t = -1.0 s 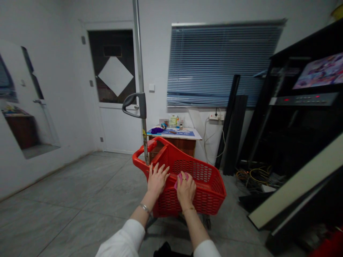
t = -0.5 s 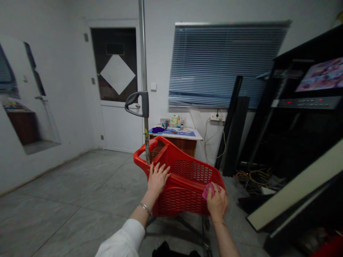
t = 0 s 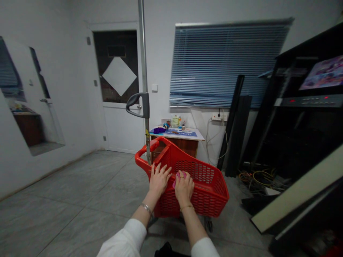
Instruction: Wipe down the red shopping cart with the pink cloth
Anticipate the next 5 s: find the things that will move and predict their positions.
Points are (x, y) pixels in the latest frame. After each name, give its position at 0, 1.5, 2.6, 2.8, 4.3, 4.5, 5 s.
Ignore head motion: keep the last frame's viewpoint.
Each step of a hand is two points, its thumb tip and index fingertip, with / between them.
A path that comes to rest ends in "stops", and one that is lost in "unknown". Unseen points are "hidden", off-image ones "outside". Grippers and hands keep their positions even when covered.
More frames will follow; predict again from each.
pink cloth: (177, 178) (213, 194) (209, 191) (210, 191) (182, 183) (204, 190) (186, 183)
right hand: (179, 176)/(180, 171) (216, 191)/(217, 185) (211, 189)/(211, 183) (215, 189)/(216, 184) (184, 179)/(184, 174) (206, 186)/(207, 181) (188, 180)/(189, 175)

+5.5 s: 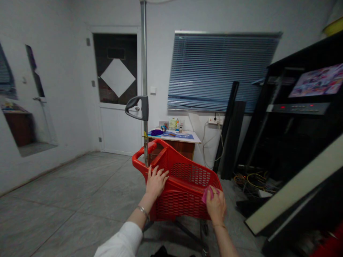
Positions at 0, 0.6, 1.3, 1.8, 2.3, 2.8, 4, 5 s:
pink cloth: (207, 194) (176, 182) (204, 192) (186, 188) (203, 193) (188, 188) (209, 197) (205, 196)
right hand: (209, 190)/(210, 186) (176, 179)/(177, 174) (205, 190)/(206, 185) (188, 186)/(187, 180) (204, 191)/(206, 186) (189, 186)/(190, 180) (212, 193)/(211, 188) (207, 192)/(207, 187)

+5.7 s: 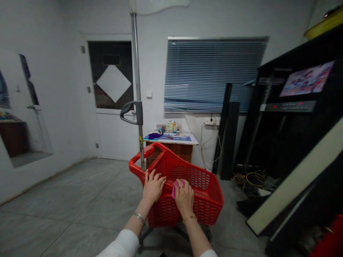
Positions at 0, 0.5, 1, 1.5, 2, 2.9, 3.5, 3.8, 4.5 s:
pink cloth: (176, 188) (209, 199) (178, 189) (207, 200) (176, 188) (202, 198) (186, 191) (209, 200) (183, 191)
right hand: (178, 184)/(178, 179) (213, 196)/(214, 191) (180, 185)/(180, 180) (209, 197)/(209, 191) (178, 184)/(179, 179) (203, 195)/(206, 189) (187, 190)/(187, 183) (213, 198)/(215, 192) (185, 188)/(185, 182)

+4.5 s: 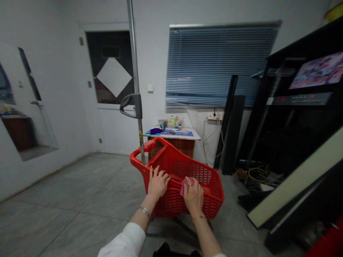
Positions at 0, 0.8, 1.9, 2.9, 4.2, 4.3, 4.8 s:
pink cloth: (184, 186) (176, 182) (182, 187) (194, 190) (197, 189) (181, 186) (203, 193)
right hand: (186, 184)/(186, 177) (179, 181)/(180, 174) (185, 182)/(185, 177) (197, 187)/(197, 181) (197, 186)/(199, 181) (184, 182)/(184, 176) (205, 190)/(205, 184)

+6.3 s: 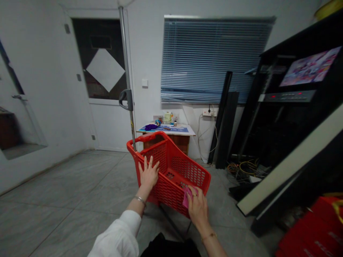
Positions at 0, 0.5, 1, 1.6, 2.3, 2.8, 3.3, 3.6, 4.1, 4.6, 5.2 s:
red shopping cart: (169, 173) (162, 170) (166, 168) (169, 167) (167, 168) (171, 168) stops
pink cloth: (188, 197) (184, 198) (166, 197) (172, 195) (173, 195) (171, 192) (180, 191) (168, 191) (169, 190) (177, 190) (175, 189)
left hand: (159, 168)/(160, 162) (173, 199)/(174, 189) (156, 188)/(158, 183) (156, 186)/(158, 182) (159, 187)/(161, 182) (162, 187)/(165, 183) (164, 186)/(166, 182) stops
right hand: (190, 194)/(188, 186) (183, 189)/(181, 187) (167, 191)/(167, 185) (173, 192)/(171, 185) (174, 190)/(172, 185) (171, 187)/(171, 182) (181, 187)/(179, 182) (169, 186)/(168, 181) (171, 186)/(170, 181) (179, 184)/(177, 181) (178, 185)/(177, 180)

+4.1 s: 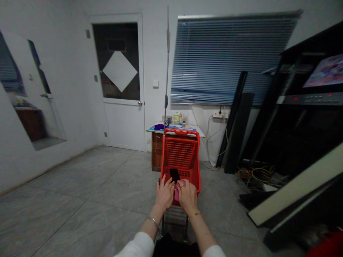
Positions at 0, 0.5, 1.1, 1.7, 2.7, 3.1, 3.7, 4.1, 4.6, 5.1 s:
red shopping cart: (180, 166) (181, 167) (181, 167) (182, 166) (181, 167) (182, 167) (190, 172) (199, 177) stops
pink cloth: (177, 191) (186, 191) (184, 191) (184, 190) (178, 194) (175, 179) (171, 184) (178, 183) (178, 182) (202, 180)
left hand: (173, 186)/(175, 182) (174, 186)/(175, 182) (174, 186)/(175, 181) (175, 185)/(176, 180) (165, 181)/(164, 176) (165, 180)/(166, 177) (164, 180)/(165, 177) (167, 179)/(167, 175) (175, 179)/(176, 175) (176, 181)/(176, 174)
right hand: (180, 187)/(178, 182) (188, 186)/(186, 182) (187, 186)/(186, 181) (186, 185)/(186, 180) (181, 189)/(178, 185) (176, 174)/(174, 170) (173, 178)/(173, 174) (180, 177)/(180, 173) (178, 177)/(180, 174) (204, 173)/(204, 171)

